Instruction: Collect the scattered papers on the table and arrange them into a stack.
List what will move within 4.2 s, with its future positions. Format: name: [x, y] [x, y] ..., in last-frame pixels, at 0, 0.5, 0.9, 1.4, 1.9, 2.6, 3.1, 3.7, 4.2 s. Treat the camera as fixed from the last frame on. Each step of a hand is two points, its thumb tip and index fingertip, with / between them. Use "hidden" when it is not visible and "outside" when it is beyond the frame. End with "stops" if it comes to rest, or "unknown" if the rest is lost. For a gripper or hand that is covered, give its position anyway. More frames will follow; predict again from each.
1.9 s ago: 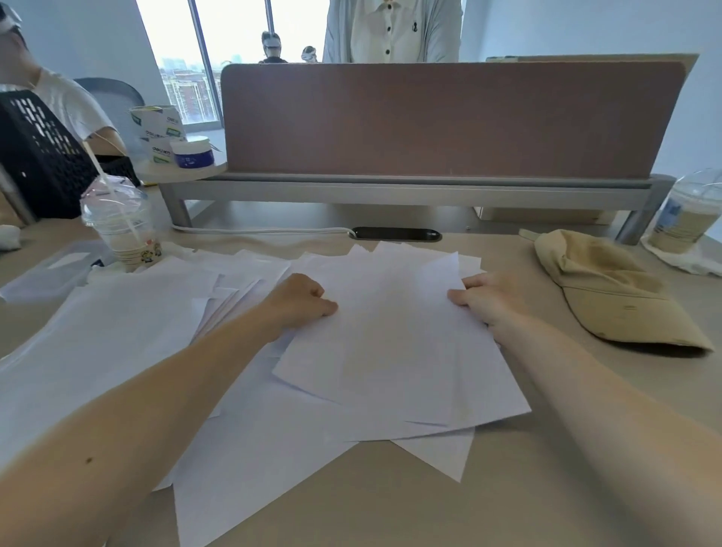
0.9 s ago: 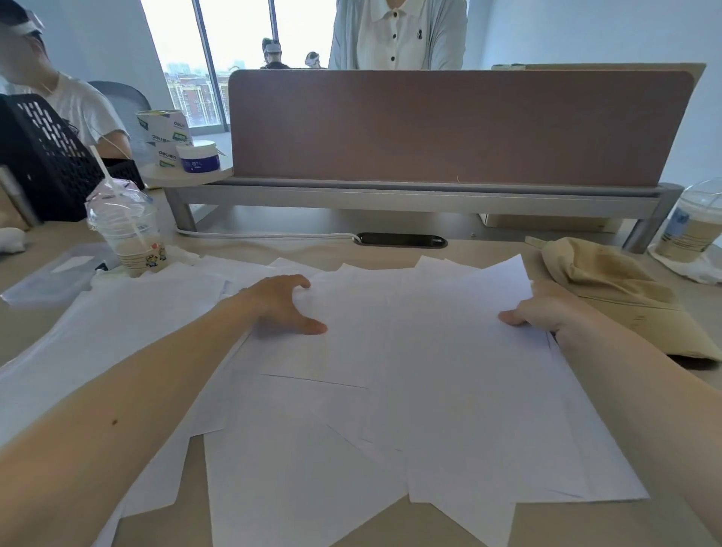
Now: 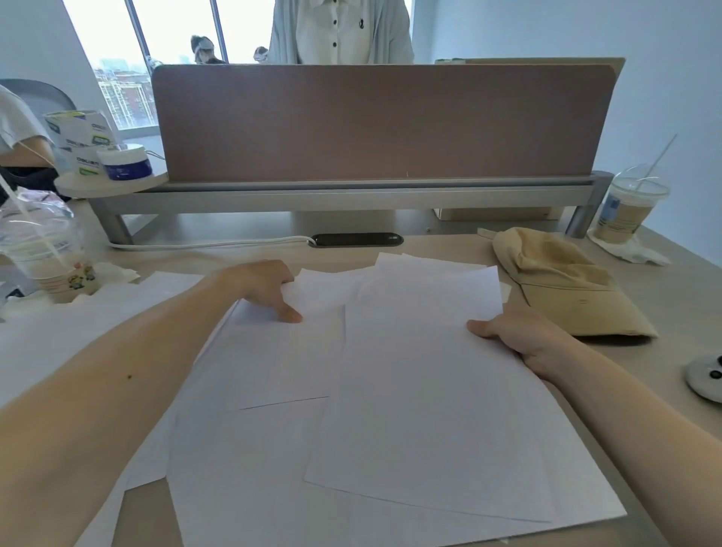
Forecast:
stack of white papers: [440, 389] [436, 385] [455, 399] [425, 389] [432, 371] [444, 362] [417, 372] [418, 385] [360, 426]
white paper sheet: [293, 344] [319, 242] [339, 342] [297, 248] [419, 347] [449, 338] hidden hidden hidden
white paper sheet: hidden [304, 350] [304, 350] [304, 350] [322, 323] [317, 284] [409, 334] [404, 372] hidden
white paper sheet: [248, 474] [248, 474] [248, 474] [248, 474] [248, 474] [248, 474] [248, 474] [259, 473] [219, 473]
left hand: [300, 323]/[279, 304] [286, 211]/[294, 201] [320, 318]/[324, 303] [248, 270]/[253, 256] [320, 293]/[307, 297] [261, 264]/[267, 282] [371, 378]/[398, 379] [255, 377]/[232, 325] [232, 390]/[203, 367]
right hand: [467, 329]/[468, 323] [468, 328]/[469, 321] [438, 288]/[433, 310] [452, 328]/[458, 325] [464, 333]/[470, 328] [482, 330]/[487, 320] [471, 276]/[451, 308] [427, 339]/[438, 327] [352, 347]/[365, 333]

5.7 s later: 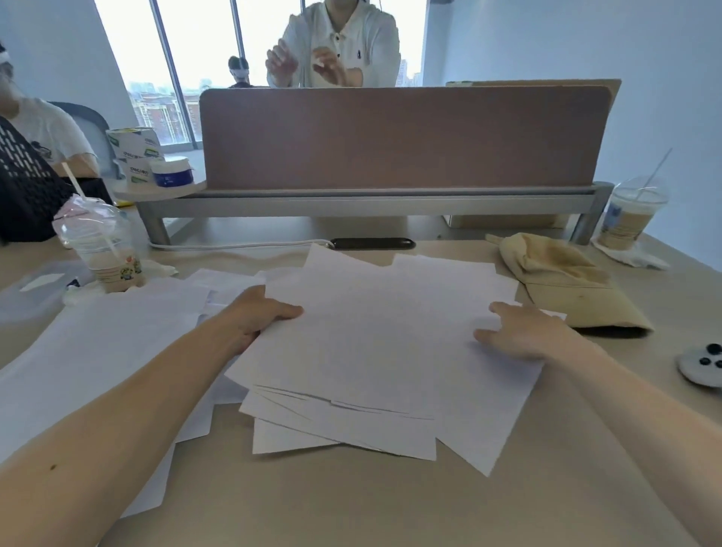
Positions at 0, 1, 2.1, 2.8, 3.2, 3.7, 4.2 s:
stack of white papers: [350, 355] [417, 338] [522, 321] [511, 365] [486, 360] [445, 362] [490, 339]
white paper sheet: hidden hidden [399, 276] [315, 261] [314, 265] [434, 356] [484, 333]
white paper sheet: hidden hidden hidden [316, 363] [316, 363] [316, 363] [343, 318]
left hand: [303, 314]/[300, 302] [381, 299]/[370, 292] [401, 291]/[402, 288] [269, 257]/[272, 258] [273, 261]/[276, 267] [367, 298]/[360, 306] [318, 298]/[295, 303]
right hand: [474, 328]/[490, 308] [460, 312]/[466, 308] [570, 315]/[569, 302] [548, 344]/[547, 334] [513, 340]/[507, 329] [483, 343]/[487, 335] [529, 338]/[529, 328]

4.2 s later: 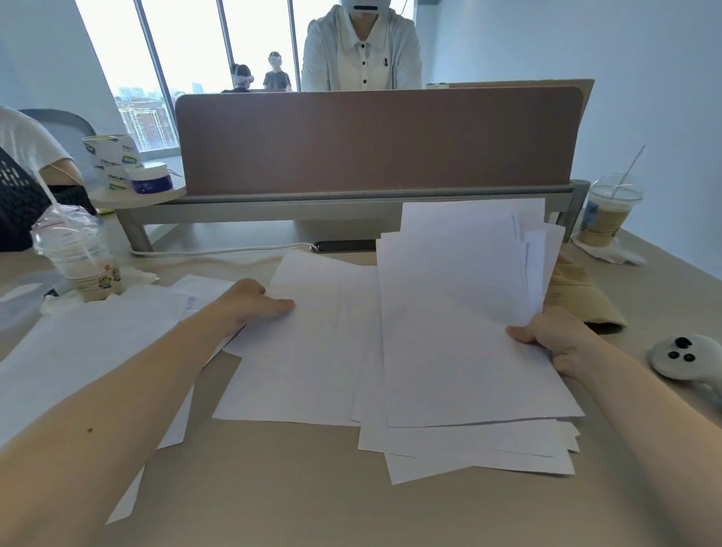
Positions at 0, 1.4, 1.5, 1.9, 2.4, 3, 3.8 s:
stack of white papers: [468, 338] [396, 356] [402, 357] [390, 356] [361, 345] [341, 191] [339, 218]
white paper sheet: [322, 321] [389, 327] [389, 329] [366, 335] hidden hidden hidden
white paper sheet: [288, 395] [288, 395] [288, 395] [263, 373] [260, 381] hidden hidden
left hand: [297, 302]/[275, 308] [401, 390]/[384, 374] [400, 394]/[386, 375] [302, 301]/[283, 305] [313, 315]/[310, 303] [273, 228]/[256, 197] [276, 268]/[263, 240]
right hand: [505, 337]/[507, 327] [456, 289]/[441, 312] [445, 331]/[447, 334] [437, 334]/[445, 329] [402, 303]/[407, 295] [409, 201]/[408, 189] [406, 215]/[405, 195]

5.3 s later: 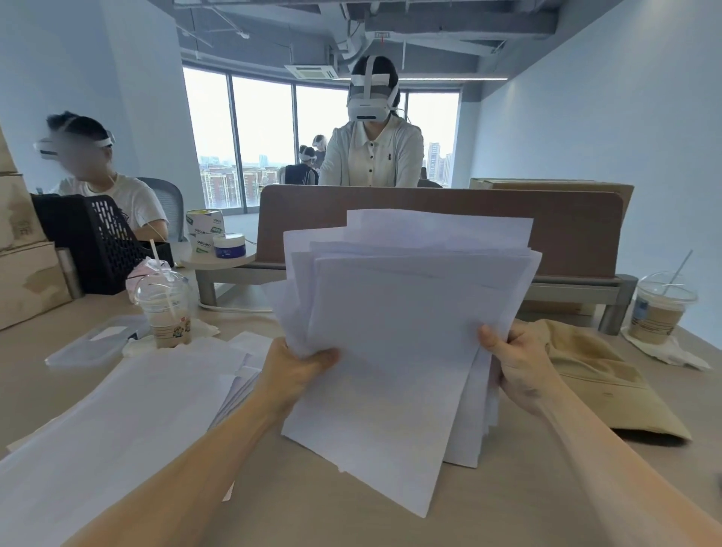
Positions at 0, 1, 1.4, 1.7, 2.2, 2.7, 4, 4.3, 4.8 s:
stack of white papers: [400, 344] [392, 434] [403, 310] [401, 324] [396, 342] [403, 351] [417, 428] [411, 439] [410, 442]
white paper sheet: hidden hidden hidden hidden hidden hidden [512, 374] [483, 308] [406, 426]
left hand: [343, 355]/[334, 337] [350, 409]/[355, 381] [350, 340]/[339, 313] [359, 348]/[347, 318] [343, 358]/[330, 328] [361, 379]/[354, 351] [345, 427]/[346, 418] [335, 426]/[342, 416] [352, 398]/[350, 396]
right hand: [484, 334]/[462, 327] [436, 392]/[440, 393] [471, 324]/[472, 308] [467, 339]/[461, 315] [485, 340]/[475, 324] [491, 335]/[461, 355] [517, 318]/[523, 349] [517, 298]/[517, 322] [430, 416]/[431, 401]

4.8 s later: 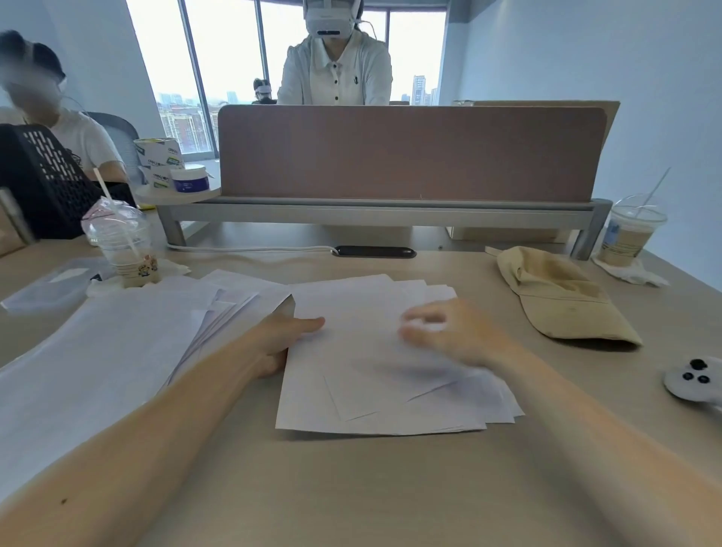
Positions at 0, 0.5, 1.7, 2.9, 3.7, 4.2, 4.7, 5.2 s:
stack of white papers: [384, 361] [374, 350] hidden [314, 331] [355, 355] [336, 372] [277, 373] [271, 373]
fanned pile of white papers: [113, 355] [113, 355] [78, 413] [165, 406] [211, 384] [256, 376] [235, 377] [246, 377]
left hand: [325, 324]/[324, 323] [332, 341]/[335, 316] [19, 381]/[16, 361] [139, 360]/[120, 331] [193, 345]/[199, 310] [219, 335]/[210, 299] [73, 373]/[42, 378] [62, 400]/[56, 404]
right hand: [400, 332]/[403, 321] [434, 322]/[445, 321] [167, 357]/[182, 362] [245, 312]/[256, 301] [318, 302]/[330, 299] [361, 316]/[376, 309] [334, 311]/[364, 301] [355, 317]/[369, 316]

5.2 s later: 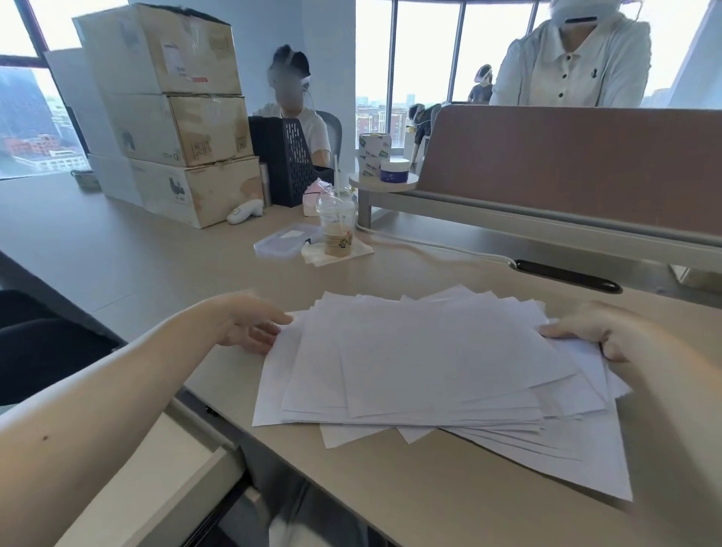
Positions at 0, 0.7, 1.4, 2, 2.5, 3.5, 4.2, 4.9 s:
stack of white papers: [440, 367] [438, 368] [426, 366] [423, 373] [465, 266] [511, 203] [525, 216] [531, 221]
fanned pile of white papers: [417, 361] [427, 362] [421, 365] [418, 371] [465, 266] [508, 216] [523, 222] [529, 234]
left hand: [287, 327]/[282, 329] [301, 329]/[302, 327] [415, 312]/[382, 299] [396, 327]/[403, 320] [414, 257]/[411, 242] [470, 195]/[413, 165] [490, 205]/[450, 173] [476, 263]/[469, 233]
right hand: [540, 341]/[556, 345] [557, 338]/[563, 344] [512, 436]/[487, 352] [516, 418]/[493, 354] [557, 275]/[566, 286] [572, 200]/[582, 173] [578, 207]/[591, 180] [595, 194]/[597, 170]

